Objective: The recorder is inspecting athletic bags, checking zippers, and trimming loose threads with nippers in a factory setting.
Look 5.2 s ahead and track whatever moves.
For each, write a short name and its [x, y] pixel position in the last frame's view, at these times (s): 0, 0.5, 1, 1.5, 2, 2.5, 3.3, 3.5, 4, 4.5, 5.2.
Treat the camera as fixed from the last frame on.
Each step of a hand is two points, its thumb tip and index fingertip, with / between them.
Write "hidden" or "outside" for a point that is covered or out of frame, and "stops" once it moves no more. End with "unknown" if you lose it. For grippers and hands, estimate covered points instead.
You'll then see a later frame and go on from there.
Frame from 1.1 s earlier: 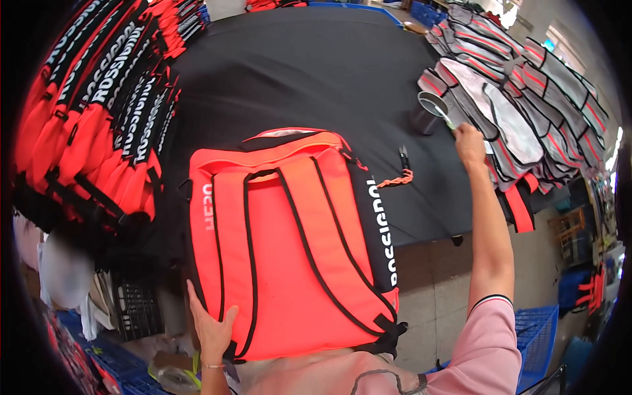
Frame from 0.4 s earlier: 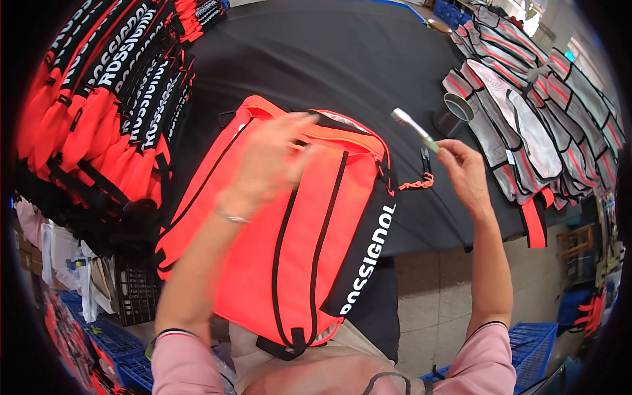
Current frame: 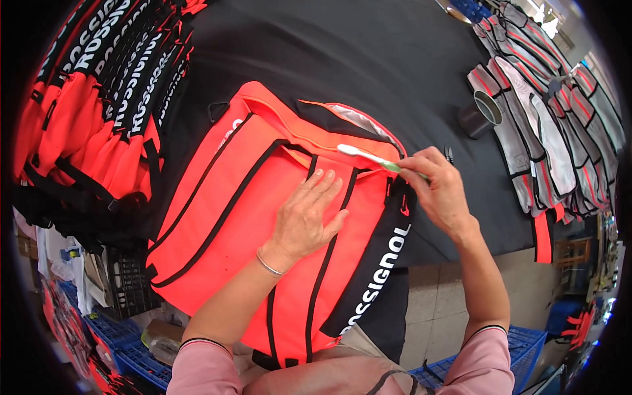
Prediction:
neon red Rossignol backpack: [284, 225] [279, 221] [284, 220] [285, 222] [274, 225] [261, 228] [256, 229] [260, 229] [256, 228] [256, 230] [262, 230]
white and green toothbrush: [377, 160] [378, 171] [390, 174] [382, 165] [394, 168] [275, 131] [301, 154] [293, 145] [310, 151] [265, 131] [326, 149]
left hand: [343, 213]/[339, 180] [342, 213]/[338, 186] [341, 214]/[337, 188] [340, 211]/[336, 185] [261, 178]/[256, 142] [261, 179]/[254, 153] [260, 177]/[253, 153] [261, 176]/[254, 152] [257, 176]/[251, 152] [260, 179]/[254, 154] [262, 177]/[254, 152]
right hand: [405, 172]/[403, 164] [409, 182]/[412, 179] [419, 185]/[420, 181] [413, 170]/[412, 168] [427, 178]/[426, 174] [314, 148]/[303, 135] [341, 168]/[335, 160] [333, 158]/[326, 150] [353, 161]/[345, 154] [302, 142]/[290, 133] [369, 153]/[357, 148]

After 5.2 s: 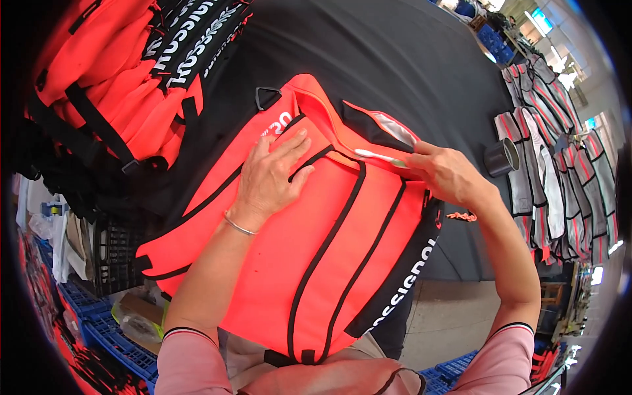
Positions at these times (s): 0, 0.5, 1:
neon red Rossignol backpack: [296, 223] [303, 221] [311, 229]
white and green toothbrush: [385, 158] [521, 202] [510, 220]
left hand: [307, 169]/[305, 142] [275, 161]/[275, 136] [226, 147]/[198, 125]
right hand: [420, 171]/[410, 164] [516, 218]/[516, 212] [486, 231]/[487, 224]

